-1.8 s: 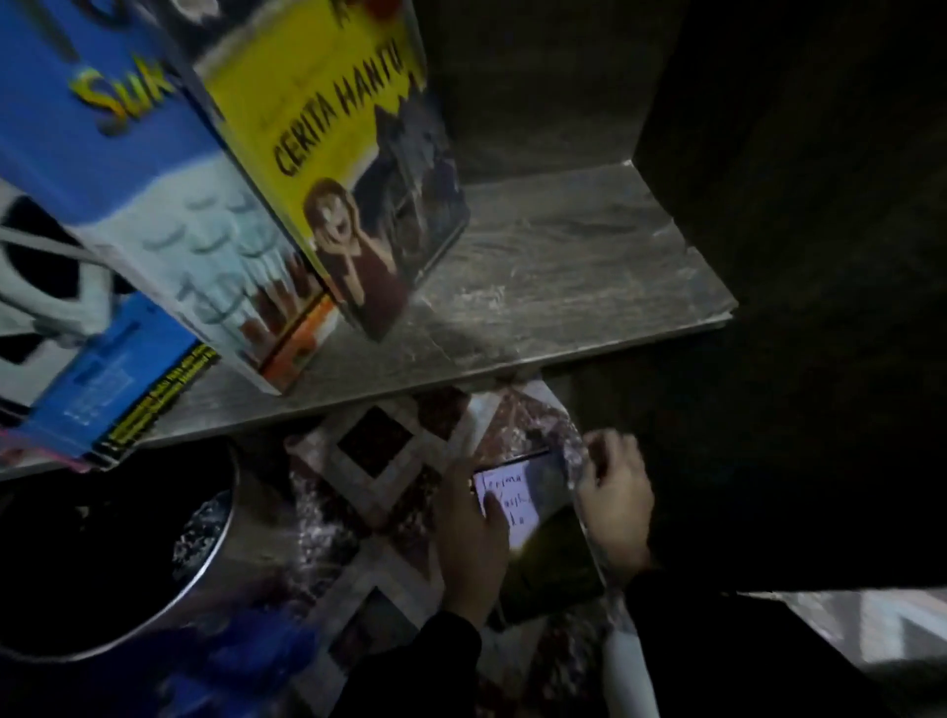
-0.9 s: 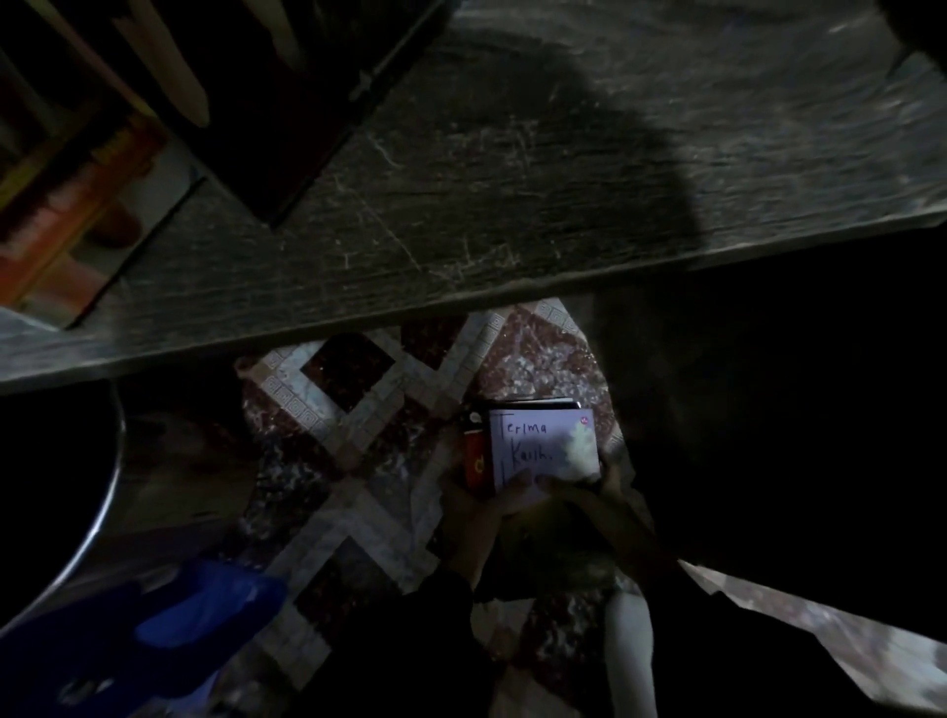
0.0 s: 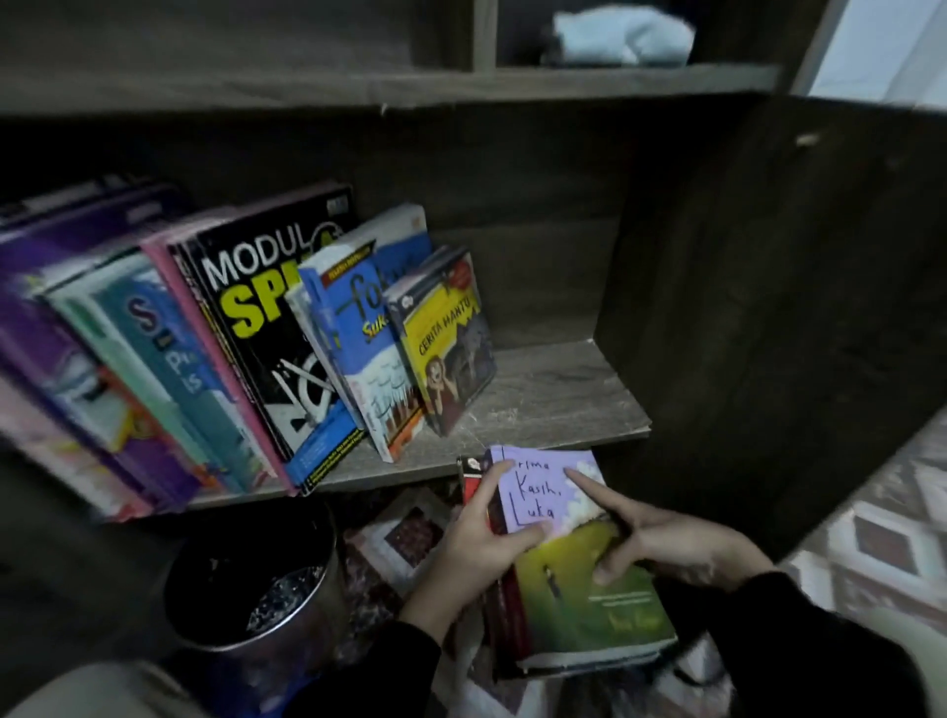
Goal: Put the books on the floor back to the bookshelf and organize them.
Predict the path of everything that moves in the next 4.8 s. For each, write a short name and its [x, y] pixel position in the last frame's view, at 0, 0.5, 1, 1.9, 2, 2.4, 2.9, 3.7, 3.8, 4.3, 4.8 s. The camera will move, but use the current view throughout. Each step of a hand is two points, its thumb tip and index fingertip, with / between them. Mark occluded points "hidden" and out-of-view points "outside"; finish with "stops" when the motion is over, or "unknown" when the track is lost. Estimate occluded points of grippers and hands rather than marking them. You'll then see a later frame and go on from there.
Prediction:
stack of small books with purple novel in front: [565, 560] [530, 349] [509, 316] [502, 337] [503, 338] [504, 336] [503, 331] [490, 361] [488, 366] [498, 370] [504, 345]
left hand: [546, 525]/[522, 459] [516, 366]/[514, 299] [516, 354]/[494, 297] [490, 444]/[481, 426] [490, 439]/[481, 445] [507, 443]/[507, 424] [502, 382]/[436, 341] [492, 365]/[429, 325] [487, 376]/[425, 329] [484, 378]/[437, 317] [504, 354]/[436, 317]
right hand: [600, 590]/[557, 472] [547, 379]/[582, 252] [520, 359]/[543, 261] [505, 420]/[524, 361] [507, 425]/[522, 365] [524, 419]/[518, 374] [533, 372]/[547, 319] [520, 383]/[500, 332] [519, 393]/[488, 358] [531, 399]/[526, 337] [543, 355]/[517, 332]

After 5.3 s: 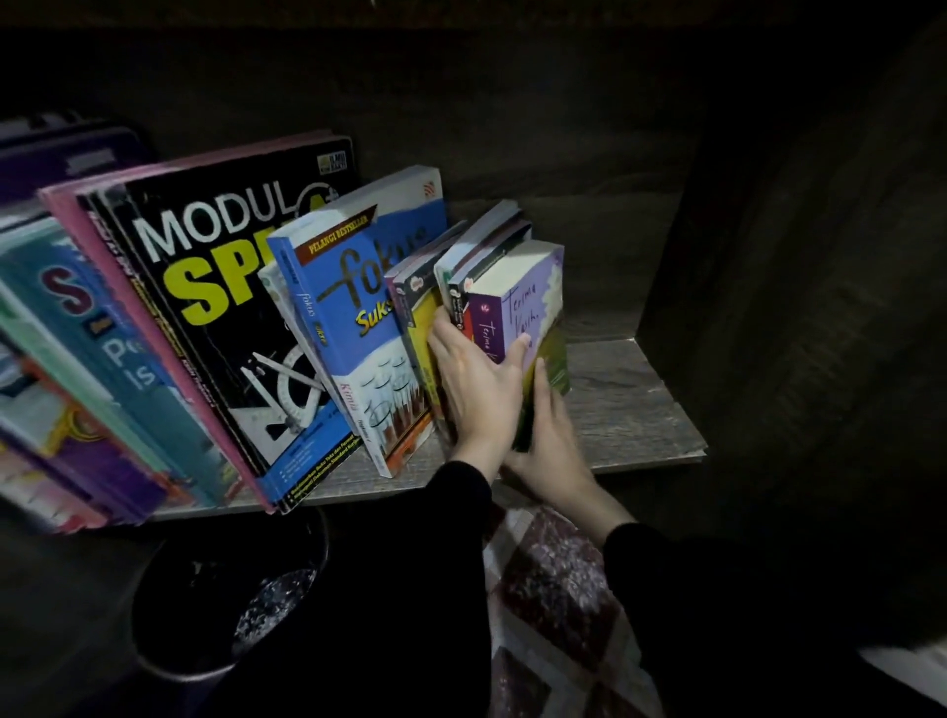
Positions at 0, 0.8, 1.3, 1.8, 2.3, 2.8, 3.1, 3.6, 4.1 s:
stack of small books with purple novel in front: [518, 318] [521, 325] [528, 334] [529, 317] [516, 315] [519, 319] [525, 321] [540, 320] [530, 318]
left hand: [526, 333]/[439, 306] [468, 404]/[463, 349] [540, 508]/[549, 485] [404, 434]/[394, 382] [463, 388]/[376, 295] [450, 396]/[388, 301] [460, 403]/[401, 307] [440, 405]/[395, 300] [455, 408]/[412, 311]
right hand: [480, 443]/[543, 356] [491, 422]/[560, 334] [557, 427]/[542, 385] [510, 376]/[529, 351] [483, 392]/[528, 292] [489, 382]/[545, 276] [492, 374]/[558, 265] [489, 343]/[572, 262] [512, 343]/[535, 260]

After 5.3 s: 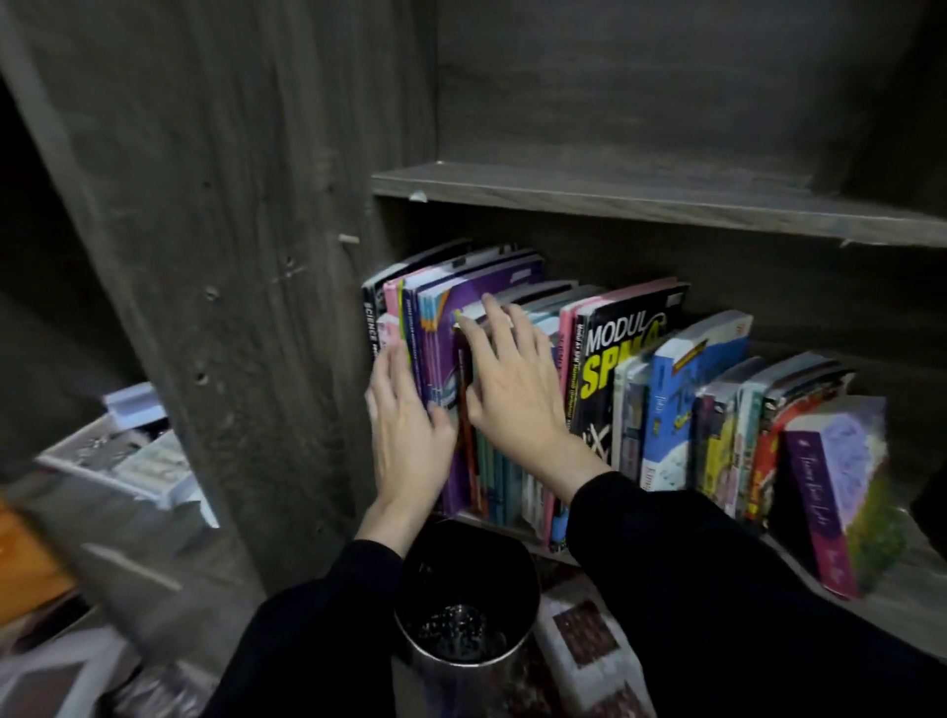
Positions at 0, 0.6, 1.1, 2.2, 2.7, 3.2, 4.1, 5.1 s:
stack of small books with purple novel in front: [832, 489] [832, 489] [832, 489] [832, 489] [832, 489] [832, 489] [832, 489] [816, 477]
pink and white Anjakan Prima book: [388, 332] [385, 318] [379, 384] [579, 611] [626, 597] [669, 634] [657, 392] [602, 388]
blue Fokus book: [678, 407] [678, 407] [678, 407] [746, 347] [727, 364] [751, 356] [738, 480] [749, 413]
left hand: [428, 404]/[397, 337] [405, 372]/[374, 303] [388, 392]/[354, 351] [561, 482]/[589, 372] [605, 486]/[644, 367] [644, 539]/[697, 431] [625, 398]/[635, 324] [709, 457]/[618, 411]
right hand: [480, 393]/[473, 328] [424, 346]/[403, 265] [427, 353]/[407, 269] [651, 375]/[655, 338] [607, 387]/[615, 379] [644, 419]/[660, 410] [657, 421]/[672, 410] [850, 476]/[836, 492]

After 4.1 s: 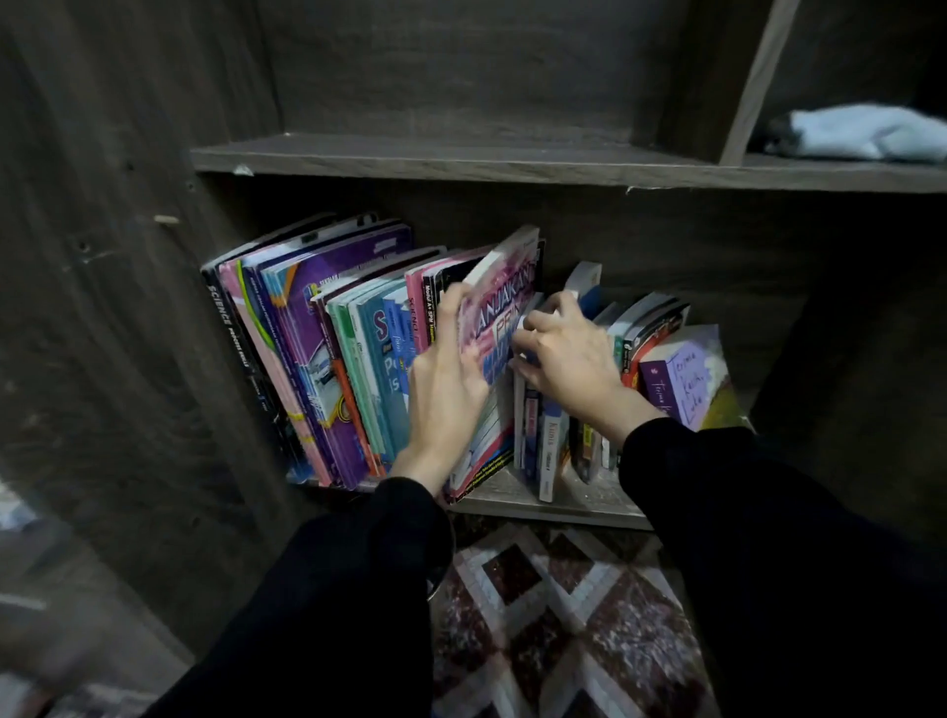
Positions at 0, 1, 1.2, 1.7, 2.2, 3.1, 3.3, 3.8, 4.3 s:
stack of small books with purple novel in front: [681, 380] [670, 400] [643, 392] [616, 389] [575, 359] stops
pink and white Anjakan Prima book: [496, 340] [434, 396] stops
pink Science workbook: [417, 311] [417, 311] [417, 311] [417, 311] [417, 311] [417, 311] [417, 311] [417, 311] [412, 341]
blue Fokus book: [559, 407] [555, 352] [554, 355] [543, 357] [516, 395] stops
left hand: [475, 350]/[467, 280] [573, 395]/[493, 365] [561, 397]/[500, 378] [564, 395]/[485, 374] [529, 436]/[430, 415] [367, 367]/[334, 321] [351, 342]/[303, 287] [399, 328]/[401, 237] [405, 339]/[391, 281]
right hand: [518, 368]/[526, 356] [697, 395]/[695, 412] [667, 377]/[646, 392] [637, 383]/[612, 408] [521, 493]/[592, 419] [437, 376]/[447, 316] [379, 333]/[390, 248] [436, 313]/[427, 244] [429, 345]/[423, 257]

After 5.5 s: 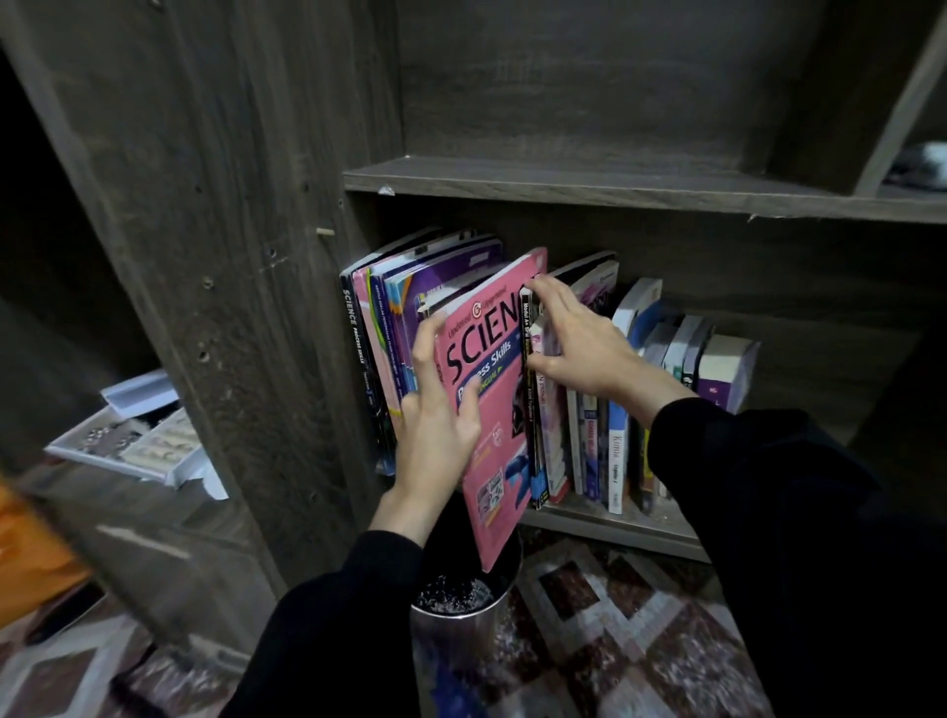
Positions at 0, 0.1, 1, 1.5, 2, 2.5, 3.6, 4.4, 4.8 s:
pink Science workbook: [491, 407] [477, 421] [367, 411] [415, 365] [430, 361] [427, 347] [470, 253] stops
black Modul SPM book: [534, 407] [534, 407] [534, 407] [534, 407] [534, 407] [534, 407] [534, 407] [532, 368] [522, 411]
left hand: [480, 379]/[452, 313] [452, 377]/[426, 305] [342, 326]/[317, 216] [405, 291]/[391, 198] [415, 365]/[373, 303] [470, 470]/[419, 418] [530, 342]/[524, 260] [509, 355]/[485, 326] [514, 384]/[469, 317]
right hand: [523, 353]/[527, 271] [525, 354]/[525, 272] [431, 337]/[429, 283] [447, 344]/[447, 293] [446, 344]/[443, 293] [441, 341]/[431, 291] [559, 369]/[546, 309] [566, 382]/[544, 309] [564, 381]/[541, 306]

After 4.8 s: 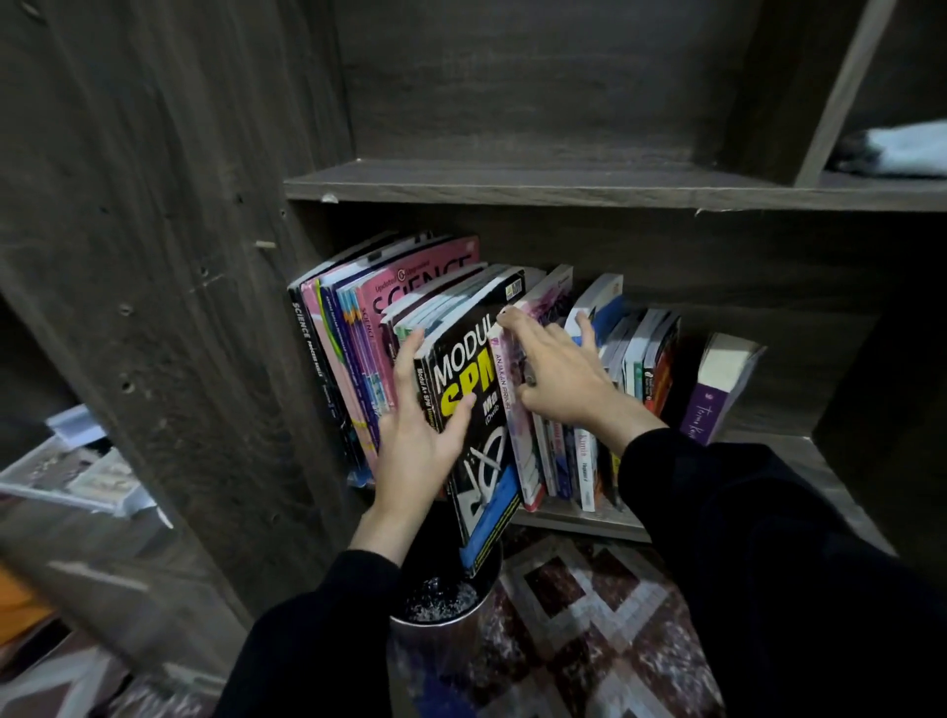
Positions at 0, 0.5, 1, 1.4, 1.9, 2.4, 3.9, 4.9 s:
black Modul SPM book: [473, 422] [391, 466] [297, 445] [303, 445] [329, 397] [384, 387] [398, 352] [391, 351]
left hand: [470, 392]/[417, 327] [362, 358]/[347, 251] [268, 335]/[248, 211] [275, 335]/[255, 215] [311, 289]/[316, 175] [363, 342]/[339, 287] [471, 474]/[414, 437] [423, 440]/[319, 399]
right hand: [526, 383]/[499, 309] [520, 378]/[494, 310] [401, 339]/[383, 284] [403, 353]/[385, 299] [411, 355]/[399, 303] [411, 356]/[400, 307] [400, 355]/[392, 289] [396, 354]/[387, 293]

